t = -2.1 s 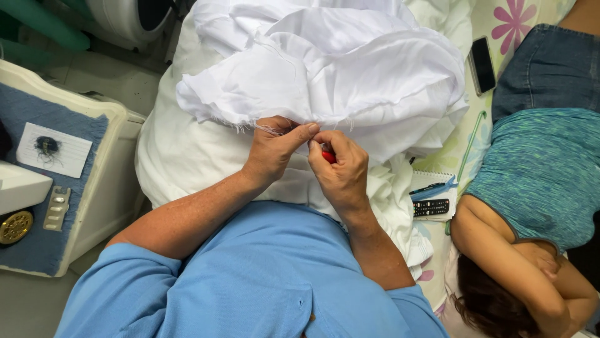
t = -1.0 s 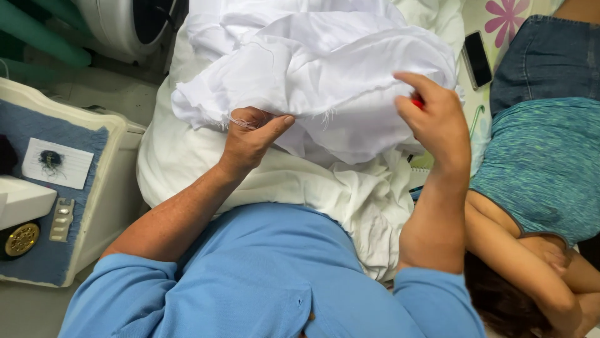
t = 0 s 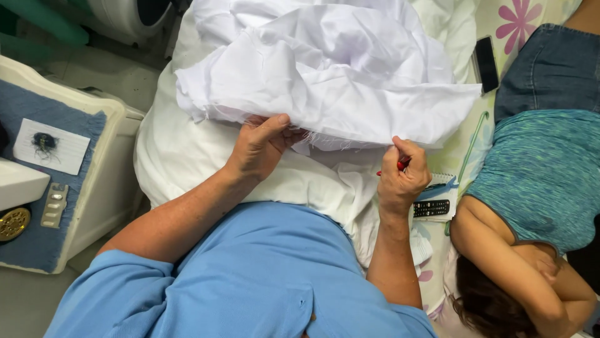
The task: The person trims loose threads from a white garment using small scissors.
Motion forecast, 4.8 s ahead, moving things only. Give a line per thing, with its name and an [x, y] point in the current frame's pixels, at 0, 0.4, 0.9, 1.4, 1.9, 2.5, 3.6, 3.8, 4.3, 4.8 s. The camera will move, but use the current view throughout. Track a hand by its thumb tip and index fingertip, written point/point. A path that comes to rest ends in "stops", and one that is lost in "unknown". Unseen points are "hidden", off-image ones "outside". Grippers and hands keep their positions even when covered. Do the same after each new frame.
small red scissors: [400, 164] [411, 159] [315, 145] [312, 143] [312, 144] [316, 146] [311, 146] [310, 145] [325, 143] [329, 143]
left hand: [286, 117]/[291, 107] [293, 131]/[292, 114] [292, 132]/[294, 116] [298, 132]/[300, 118] [297, 134]/[300, 121] [294, 129]/[297, 117] [292, 133]/[294, 118] [294, 132]/[296, 119] [284, 125]/[286, 107] [300, 137]/[300, 119]
right hand: [395, 144]/[395, 138] [396, 141]/[411, 135] [298, 145]/[308, 133] [295, 144]/[305, 132] [296, 147]/[305, 133] [298, 149]/[308, 132] [299, 145]/[305, 130] [299, 145]/[305, 128] [309, 139]/[314, 124] [317, 135]/[321, 128]

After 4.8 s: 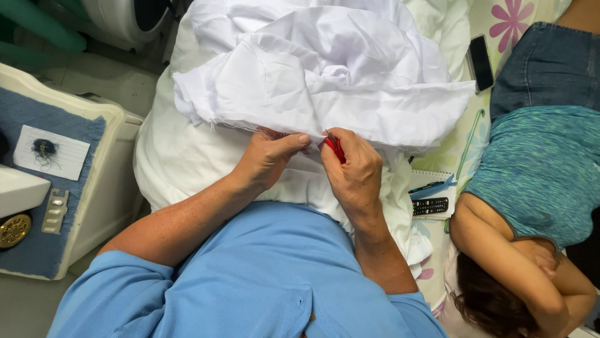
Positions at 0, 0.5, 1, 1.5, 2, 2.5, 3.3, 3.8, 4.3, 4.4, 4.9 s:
small red scissors: [335, 148] [330, 156] [327, 154] [328, 151] [327, 153] [327, 153] [322, 154] [344, 158] [349, 150] [350, 150] [330, 154]
left hand: [305, 142]/[305, 124] [310, 140]/[309, 130] [308, 142]/[308, 132] [312, 143]/[312, 136] [309, 141]/[311, 135] [309, 143]/[310, 135] [306, 144]/[307, 134] [303, 142]/[306, 133] [312, 144]/[310, 129] stops
right hand: [323, 141]/[326, 133] [315, 156]/[320, 141] [311, 152]/[317, 139] [316, 151]/[321, 139] [313, 153]/[319, 140] [313, 153]/[317, 140] [314, 151]/[321, 133] [340, 152]/[345, 122] [332, 144]/[336, 140] [333, 145]/[338, 140] [315, 154]/[323, 140]

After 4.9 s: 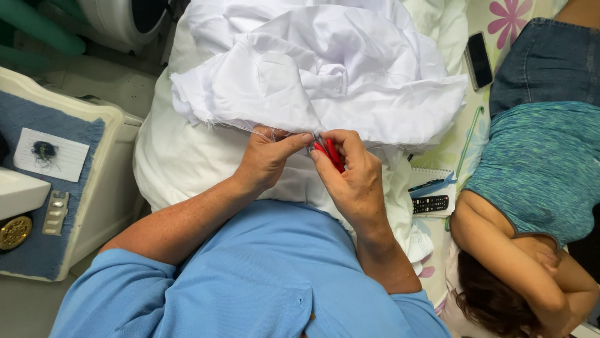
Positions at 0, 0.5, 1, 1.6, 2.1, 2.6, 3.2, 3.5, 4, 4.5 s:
small red scissors: [328, 152] [327, 151] [326, 150] [324, 150] [326, 159] [338, 164] [372, 147] [375, 148] [378, 154] [333, 153]
left hand: [311, 140]/[310, 125] [310, 142]/[309, 125] [308, 140]/[307, 124] [308, 140]/[309, 125] [308, 144]/[308, 130] [312, 147]/[311, 135] [296, 130]/[295, 121] [308, 145]/[308, 125] [312, 136]/[313, 125] [305, 141]/[304, 123]
right hand: [313, 152]/[321, 138] [314, 152]/[319, 139] [312, 151]/[318, 137] [311, 150]/[318, 134] [323, 147]/[324, 130] [330, 160]/[339, 138] [357, 143]/[359, 140] [360, 140]/[363, 137] [359, 146]/[368, 134] [320, 153]/[325, 138]

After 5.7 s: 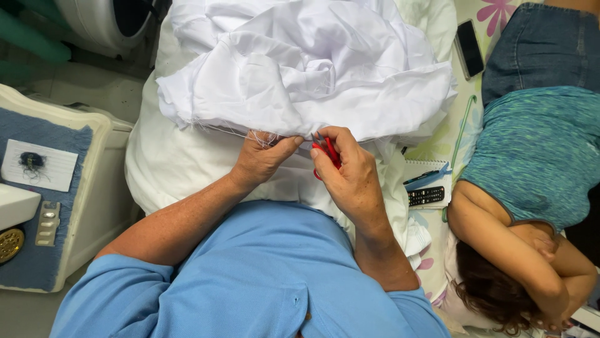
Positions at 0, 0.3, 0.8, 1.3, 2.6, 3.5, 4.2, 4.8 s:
small red scissors: [326, 151] [320, 151] [331, 147] [318, 154] [335, 162] [391, 150] [353, 148] [327, 140]
left hand: [297, 144]/[299, 131] [300, 146]/[302, 141] [297, 142]/[302, 135] [281, 117]/[288, 147] [286, 123]/[302, 132] [267, 111]/[282, 122] [305, 126]/[307, 124] [306, 129]/[303, 121]
right hand: [315, 151]/[316, 138] [303, 156]/[317, 125] [320, 146]/[324, 123] [299, 144]/[306, 126] [318, 156]/[317, 157] [369, 142]/[377, 114] [342, 138]/[343, 137] [312, 145]/[322, 123]

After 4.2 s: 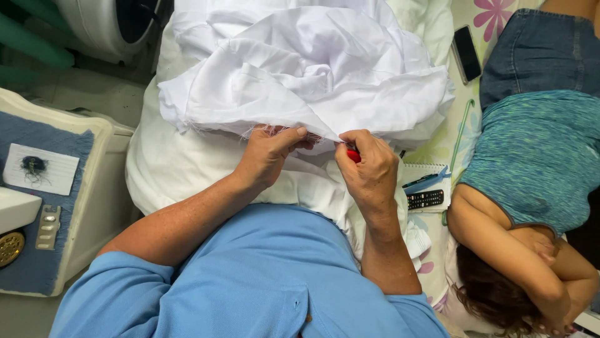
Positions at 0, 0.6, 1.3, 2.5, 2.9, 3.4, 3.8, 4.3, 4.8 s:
small red scissors: [352, 153] [327, 146] [324, 147] [337, 145] [339, 148] [322, 149] stops
left hand: [305, 131]/[308, 130] [306, 134]/[303, 126] [305, 138]/[301, 121] [293, 130]/[295, 129] [300, 130]/[298, 122] [305, 138]/[301, 122] stops
right hand: [342, 143]/[343, 142] [312, 150]/[322, 128] [311, 151]/[316, 131] [323, 138]/[327, 125] [325, 143]/[329, 132] [309, 150]/[316, 130] stops

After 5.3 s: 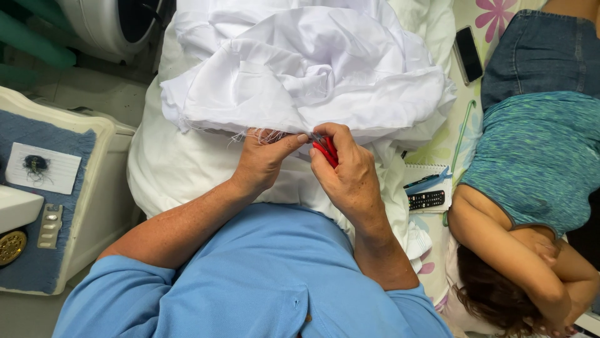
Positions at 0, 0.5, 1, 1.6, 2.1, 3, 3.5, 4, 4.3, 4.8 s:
small red scissors: [324, 149] [325, 150] [326, 151] [326, 151] [324, 150] [343, 144] [352, 152] [351, 152] [346, 160] [331, 153]
left hand: [305, 140]/[302, 126] [305, 140]/[302, 127] [305, 141]/[302, 127] [307, 141]/[305, 126] [305, 143]/[303, 128] [306, 138]/[306, 132] [311, 135]/[311, 130] stops
right hand: [313, 152]/[315, 132] [313, 153]/[314, 132] [313, 154]/[315, 133] [314, 153]/[315, 133] [313, 153]/[314, 133] [329, 139]/[332, 127] [339, 143]/[341, 133] [338, 144]/[341, 132] [326, 157]/[338, 138] [316, 152]/[327, 135]

